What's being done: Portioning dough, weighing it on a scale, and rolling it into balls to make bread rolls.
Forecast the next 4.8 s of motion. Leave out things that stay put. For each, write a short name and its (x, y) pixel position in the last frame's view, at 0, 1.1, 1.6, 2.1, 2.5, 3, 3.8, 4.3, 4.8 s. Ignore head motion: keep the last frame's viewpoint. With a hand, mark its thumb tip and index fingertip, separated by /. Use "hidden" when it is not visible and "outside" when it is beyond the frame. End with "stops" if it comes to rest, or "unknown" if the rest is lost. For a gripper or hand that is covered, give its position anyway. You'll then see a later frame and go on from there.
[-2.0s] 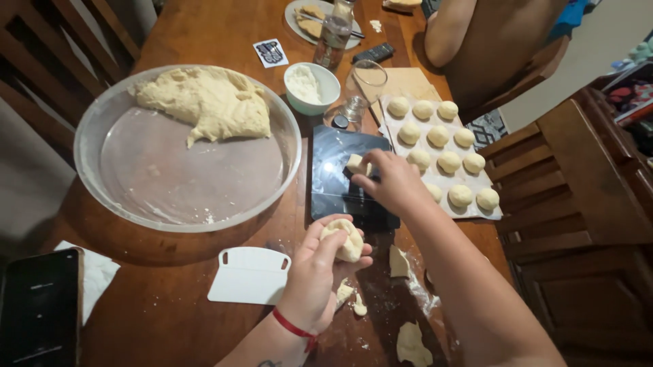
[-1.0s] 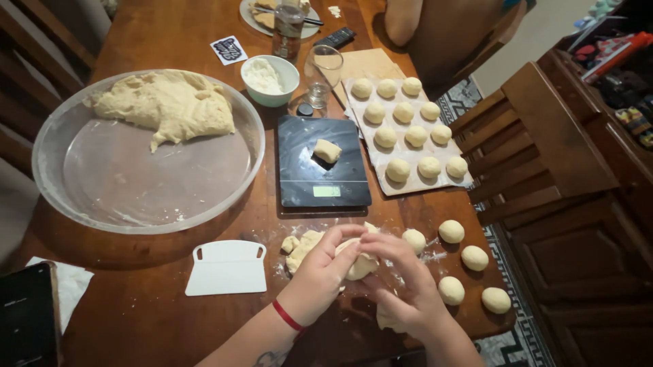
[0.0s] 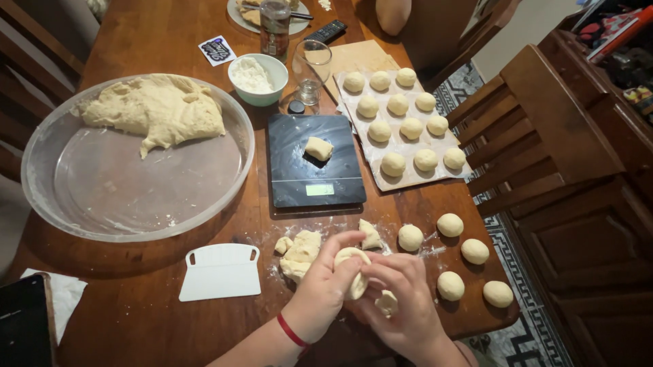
dough piece shaped into a ball: (352, 271) (364, 282) (354, 286) (360, 281) (353, 303) (354, 306) (340, 307) (331, 307) hidden
left hand: (359, 257)/(368, 237) (363, 259)/(383, 265) (361, 260)/(375, 273) (355, 276)/(382, 240) (371, 286)/(394, 283) (301, 271)/(323, 206) (289, 253)/(326, 213) (308, 248)/(338, 221) (399, 316)/(394, 275)
right hand: (360, 297)/(366, 268) (373, 292)/(376, 271) (369, 296)/(375, 266) (363, 295)/(363, 262) (371, 292)/(349, 280) (370, 327)/(367, 303) (321, 346)/(302, 324) (411, 327)/(411, 307) (400, 323)/(402, 306)

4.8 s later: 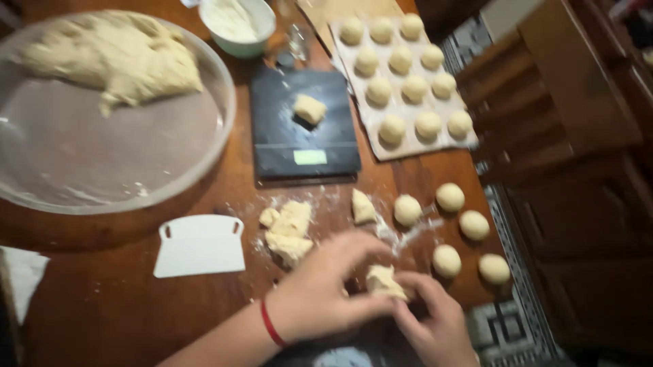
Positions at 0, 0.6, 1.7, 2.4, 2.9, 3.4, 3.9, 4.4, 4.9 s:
irregular lump of dough: (384, 282) (354, 254) (363, 252) (372, 259) (358, 253) (316, 106) (316, 125) (316, 146) (316, 172)
left hand: (396, 302)/(392, 256) (367, 256)/(362, 249) (364, 249)/(371, 227) (380, 258)/(374, 242) (378, 254)/(372, 238) (315, 115)/(309, 105) (324, 99)/(314, 103) (330, 108)/(323, 92) (330, 168)/(332, 151)
right hand: (394, 300)/(396, 283) (425, 195)/(420, 193) (331, 99)/(324, 86) unknown

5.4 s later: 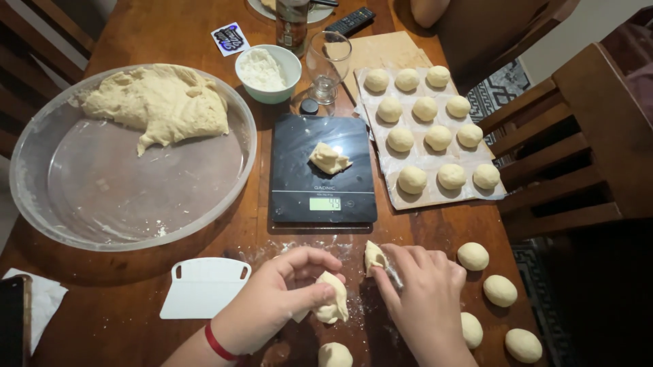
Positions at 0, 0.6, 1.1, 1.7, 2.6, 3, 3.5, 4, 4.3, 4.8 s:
irregular lump of dough: (331, 297) (314, 281) (316, 280) (308, 270) (292, 263) (273, 243) (280, 248) (294, 251) (327, 238) (336, 161)
portion of pale dough: (329, 158) (329, 158) (329, 158) (329, 158) (329, 158) (322, 153) (397, 180) (370, 314) (398, 295) (398, 297)
left hand: (335, 289)/(340, 270) (324, 288)/(326, 259) (316, 279)/(319, 259) (314, 273)/(317, 257) (300, 269)/(304, 251) (276, 241)/(284, 228) (282, 248)/(293, 232) (291, 257)/(301, 233) (325, 242)/(325, 218) (339, 160)/(333, 148)
right hand: (375, 271)/(386, 252) (325, 295)/(324, 280) (365, 276)/(377, 256) (317, 298)/(322, 279) (366, 212)/(362, 206) (308, 162)/(318, 138) (391, 187)/(394, 170) (379, 333)/(374, 315) (404, 310)/(406, 293) (429, 319)/(429, 319)

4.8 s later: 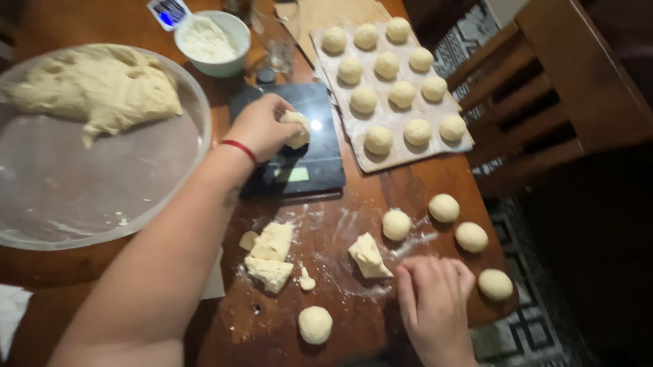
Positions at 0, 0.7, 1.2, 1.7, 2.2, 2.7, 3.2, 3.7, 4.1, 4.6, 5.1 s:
portion of pale dough: (368, 256) (361, 254) (347, 262) (333, 253) (335, 255) (325, 255) (325, 258) (352, 243) (345, 252) (335, 256) (325, 256)
left hand: (298, 127)/(292, 116) (274, 146)/(277, 127) (347, 278)/(351, 240) (334, 255)/(332, 236) (329, 247)/(316, 240) (337, 262)/(342, 248) (337, 258)/(343, 249) (338, 258)/(329, 228) (334, 256)/(337, 248) (351, 278)/(347, 237) (339, 260)/(346, 243)
right hand: (399, 272)/(400, 273) (367, 269)/(367, 251) (369, 248)/(362, 239) (348, 257)/(343, 243) (343, 280)/(347, 256) (331, 283)/(348, 255) (331, 281)/(346, 252) (366, 255)/(366, 239) (361, 262)/(358, 234) (347, 283)/(350, 263) (339, 276)/(346, 253)

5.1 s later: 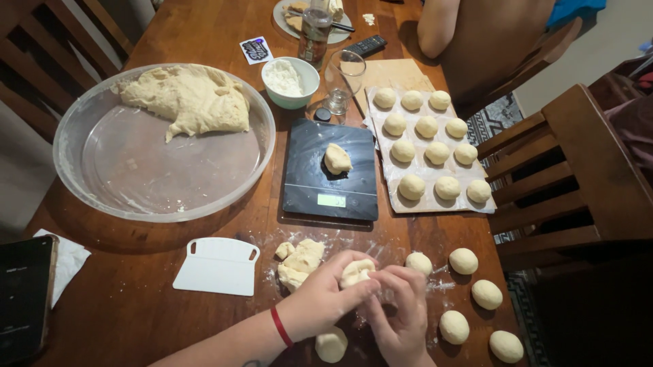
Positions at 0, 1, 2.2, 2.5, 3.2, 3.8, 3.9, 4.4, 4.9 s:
portion of pale dough: (357, 274) (361, 269) (375, 269) (364, 271) (353, 274) (357, 283) (357, 285) (355, 289) (353, 293)
left hand: (373, 278)/(376, 267) (376, 291)/(371, 255) (374, 280)/(360, 257) (377, 289)/(376, 262) (360, 262)/(368, 264) (367, 270)/(374, 277) (367, 267)/(376, 274) (365, 264)/(373, 278) (364, 265)/(376, 280)
right hand: (367, 295)/(377, 275) (375, 292)/(374, 277) (391, 286)/(393, 270) (380, 291)/(378, 281) (369, 297)/(374, 302) (362, 306)/(377, 279) (366, 304)/(371, 280) (367, 301)/(369, 286) (365, 301)/(369, 279)

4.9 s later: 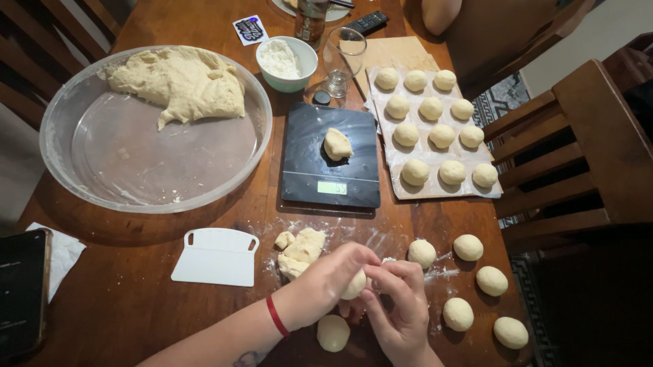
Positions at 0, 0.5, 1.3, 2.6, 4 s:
portion of pale dough: (353, 283) (359, 291) (369, 303) hidden hidden
left hand: (364, 255)/(377, 270) (367, 266)/(387, 268) (379, 309)/(405, 273) (357, 256)/(359, 259) (351, 248)/(357, 248)
right hand: (366, 291)/(370, 268) (363, 303)/(370, 259) (386, 307)/(366, 281) (345, 286)/(348, 258) (336, 266)/(334, 238)

